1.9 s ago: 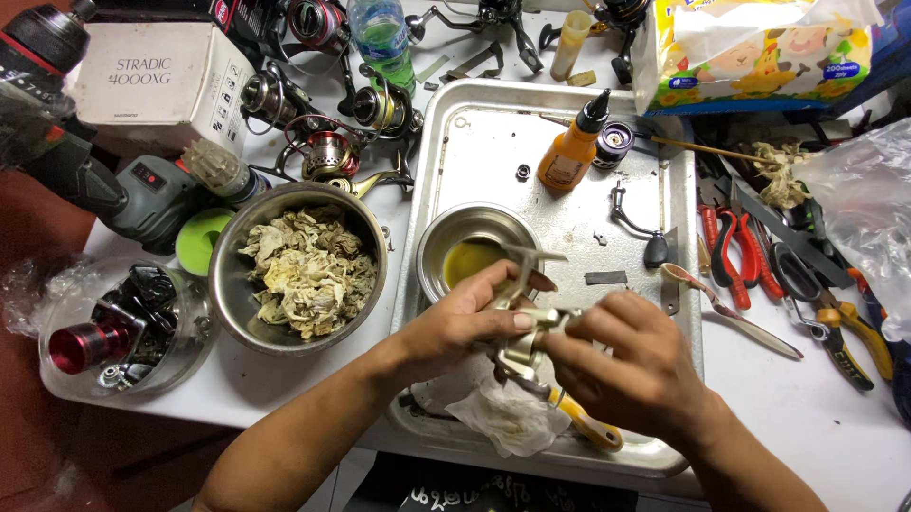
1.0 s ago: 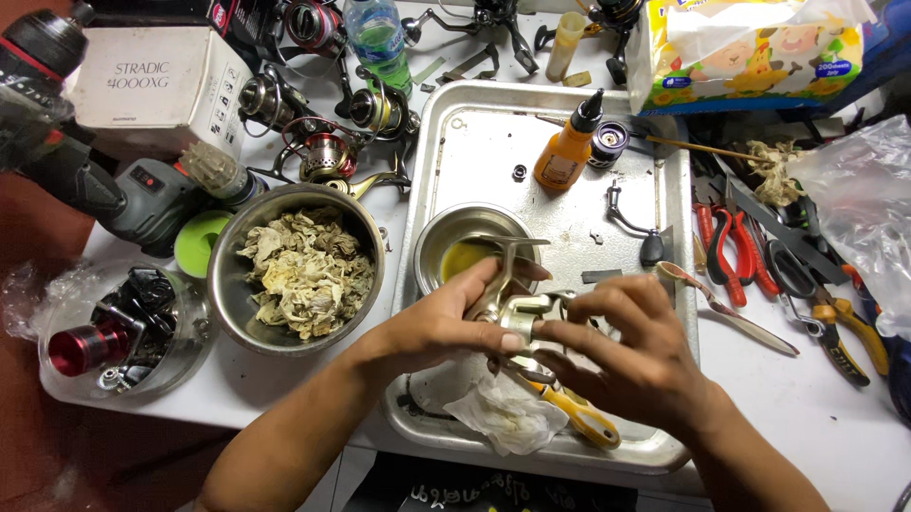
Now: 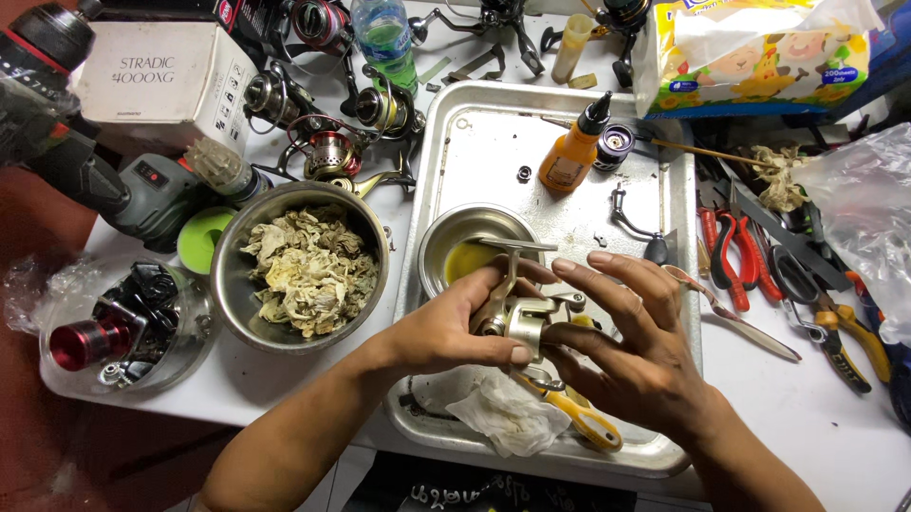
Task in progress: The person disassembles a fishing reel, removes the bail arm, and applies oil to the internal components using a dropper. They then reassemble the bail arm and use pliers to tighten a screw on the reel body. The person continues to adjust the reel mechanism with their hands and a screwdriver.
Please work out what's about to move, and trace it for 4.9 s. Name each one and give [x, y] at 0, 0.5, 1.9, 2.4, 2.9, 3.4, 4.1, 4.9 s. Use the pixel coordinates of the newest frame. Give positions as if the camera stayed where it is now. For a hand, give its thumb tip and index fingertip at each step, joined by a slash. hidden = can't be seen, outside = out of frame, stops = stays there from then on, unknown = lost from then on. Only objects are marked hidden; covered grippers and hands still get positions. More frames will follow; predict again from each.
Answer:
silver fishing reel body: [518, 319] [524, 332] [517, 319] [520, 323] [513, 308] [468, 281] [442, 246] [426, 238]
crumpled white tissue: [508, 415] [508, 415] [508, 415] [508, 415] [508, 415] [499, 414] [470, 416] [480, 413]
left hand: [526, 356]/[549, 281] [523, 341]/[553, 295] [517, 355]/[554, 288] [519, 352]/[557, 284] [503, 329]/[543, 250] [447, 266]/[475, 228] [417, 250]/[437, 198] [397, 228]/[430, 216]
right hand: [548, 344]/[554, 335] [542, 353]/[532, 342] [543, 342]/[548, 336] [550, 360]/[543, 341] [566, 364]/[578, 324] [502, 451]/[538, 432] [484, 444]/[512, 427] [765, 219]/[759, 223]

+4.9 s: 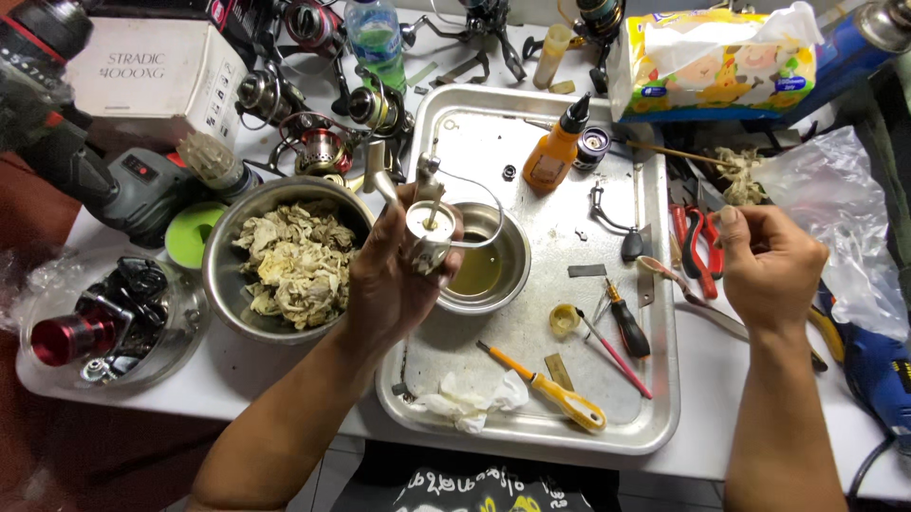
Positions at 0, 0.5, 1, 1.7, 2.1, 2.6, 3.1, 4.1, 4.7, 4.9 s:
silver fishing reel body: [426, 222] [421, 216] [425, 218] [413, 216] [415, 215] [425, 223] [450, 239] [474, 268] [459, 282] [461, 290]
offset ring wrench: hidden hidden [765, 293] [765, 293] [765, 293] [765, 293] [767, 246] [687, 260] [584, 334] [564, 339]
clear plastic bag: [834, 213] [853, 183] [909, 161] [852, 192] stops
black scissors: [753, 242] [753, 242] [753, 242] [756, 230] [722, 252] stops
left hand: [400, 211]/[429, 202] [393, 211]/[427, 186] [398, 213]/[422, 188] [388, 210]/[421, 183] [388, 210]/[412, 180] [396, 218]/[415, 188] [427, 242]/[454, 202] [460, 286]/[474, 229] [444, 235]/[474, 256] [453, 243]/[477, 262]
right hand: [730, 211]/[725, 215] [807, 230]/[835, 204] [828, 223]/[823, 202] [746, 255]/[782, 205] [796, 239]/[799, 226] [743, 262]/[750, 264] [786, 274]/[793, 265] [683, 283]/[679, 253] [609, 342]/[633, 368] [587, 344]/[614, 378]

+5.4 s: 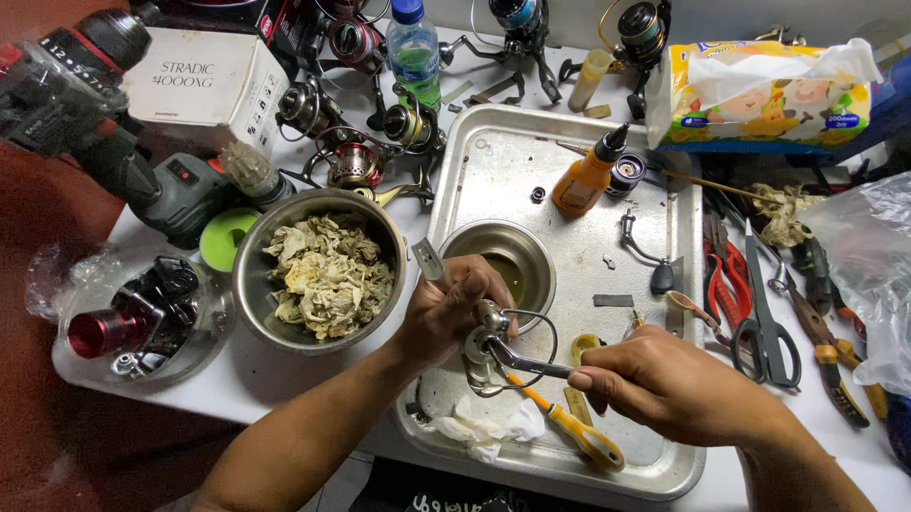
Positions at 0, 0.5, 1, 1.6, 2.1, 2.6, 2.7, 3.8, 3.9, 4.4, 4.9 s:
silver fishing reel body: [483, 334] [496, 386] [484, 336] [473, 330] [492, 357] [487, 357] [484, 347] [491, 346] [493, 350] [490, 345] [488, 340]
offset ring wrench: [564, 371] [583, 396] [581, 369] [549, 364] [572, 374] [575, 394] [582, 390] [585, 370] [585, 373] [581, 371] [620, 407]
left hand: [485, 279]/[502, 310] [556, 370]/[507, 379] [482, 272]/[500, 304] [447, 276]/[482, 296] [519, 309]/[516, 339] [513, 299]/[514, 334] [499, 280]/[506, 322] [514, 279]/[514, 328] [521, 287]/[519, 335] [518, 279]/[519, 322] [509, 271]/[515, 308]
right hand: [571, 380]/[602, 408] [587, 405]/[617, 393] [593, 378]/[627, 399] [560, 368]/[578, 393] [586, 374]/[608, 376] [606, 395]/[632, 391] [610, 389]/[636, 385] [585, 370]/[620, 379] [584, 375]/[621, 384] [590, 370]/[623, 382] [650, 387]/[669, 406]

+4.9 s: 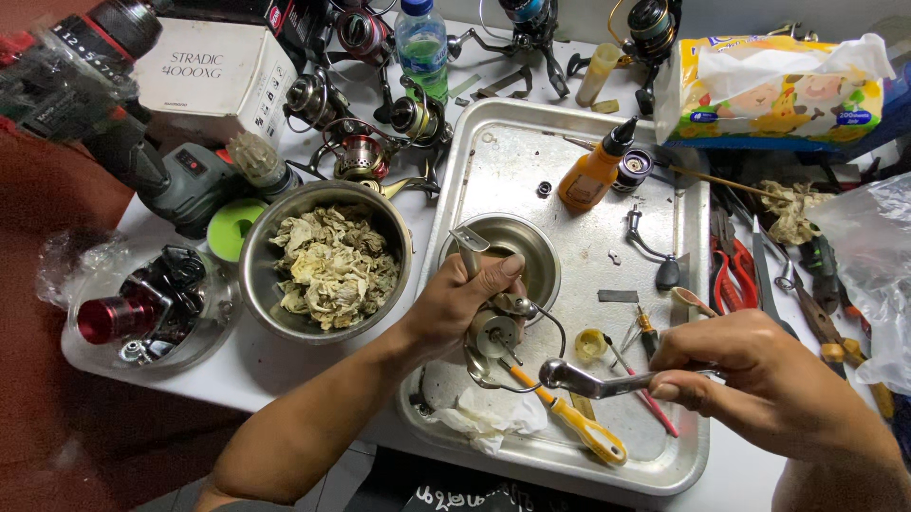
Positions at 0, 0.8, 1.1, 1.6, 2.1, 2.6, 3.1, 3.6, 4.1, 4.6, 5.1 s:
silver fishing reel body: [494, 331] [495, 333] [495, 333] [500, 350] [489, 331] [497, 354] [499, 360] [493, 331] [517, 333] [494, 292] [497, 318]
offset ring wrench: [632, 383] [591, 363] [582, 359] [583, 370] [574, 361] [578, 371] [580, 376] [623, 377] [656, 296] [699, 340] [663, 286]
left hand: [516, 263]/[521, 300] [516, 264]/[524, 302] [519, 266]/[523, 308] [540, 291]/[536, 333] [505, 259]/[512, 302] [532, 299]/[532, 340] [549, 313]/[503, 348] [516, 264]/[518, 301] [506, 265]/[556, 300] [449, 217]/[513, 192] [480, 236]/[543, 293]
right hand: [656, 379]/[674, 399] [602, 370]/[647, 386] [596, 367]/[641, 379] [595, 374]/[641, 388] [585, 367]/[622, 384] [592, 375]/[638, 387] [592, 379]/[644, 391] [637, 376]/[655, 393] [588, 332]/[561, 268] [618, 368]/[598, 387] [597, 315]/[580, 318]

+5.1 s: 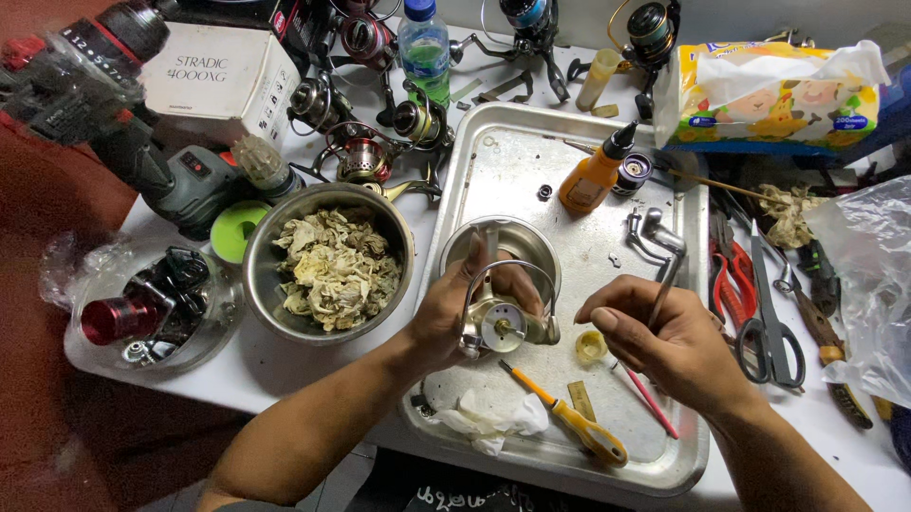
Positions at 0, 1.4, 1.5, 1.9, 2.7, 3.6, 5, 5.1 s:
silver fishing reel body: [500, 319] [493, 306] [495, 305] [477, 281] [411, 220] [451, 233] [442, 269] [442, 272]
offset ring wrench: [663, 287] [656, 314] [660, 297] [788, 206] [792, 278] hidden hidden hidden
left hand: [483, 238]/[545, 294] [444, 236]/[519, 210] [441, 235]/[513, 207] [418, 222]/[478, 183] [360, 246]/[392, 138] [442, 262]/[453, 198] [437, 213]/[473, 227] [437, 214]/[472, 231]
right hand: [599, 316]/[582, 319] [600, 353]/[577, 362] [605, 328]/[581, 328] [787, 207]/[754, 212] [779, 287]/[813, 295] [807, 232]/[814, 244] [679, 204]/[687, 198] [674, 200]/[686, 195]

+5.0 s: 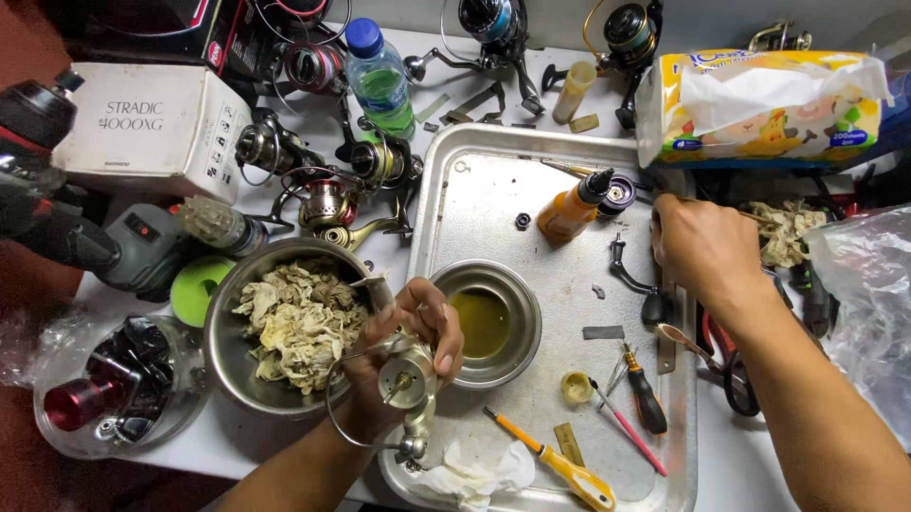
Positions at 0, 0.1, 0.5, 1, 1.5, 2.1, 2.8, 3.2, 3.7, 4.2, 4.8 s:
silver fishing reel body: [404, 377] [404, 379] [436, 425] [446, 456] [482, 459] [494, 458] [379, 395] [359, 389] [352, 373] [364, 366] [446, 429]
small steel bowl of oil: [480, 323] [480, 323] [480, 323] [480, 323] [480, 323] [480, 323] [477, 325] [488, 316] [482, 242] [483, 250] [466, 288]
left hand: [396, 312]/[437, 320] [396, 312]/[436, 326] [448, 360]/[478, 372] [468, 393]/[494, 402] [515, 412]/[531, 406] [523, 409]/[493, 422] [365, 317]/[382, 319] [332, 308]/[355, 305] [321, 299]/[342, 296] [336, 297]/[355, 293] [467, 360]/[479, 363]
right hand: [666, 234]/[675, 225] [660, 230]/[673, 222] [632, 312]/[637, 311] [642, 326]/[644, 320] [565, 399]/[554, 389] [542, 409]/[532, 400] [532, 316]/[532, 296] [534, 303]/[533, 308] [536, 254]/[531, 255] [528, 264]/[530, 261] [537, 367]/[526, 339]

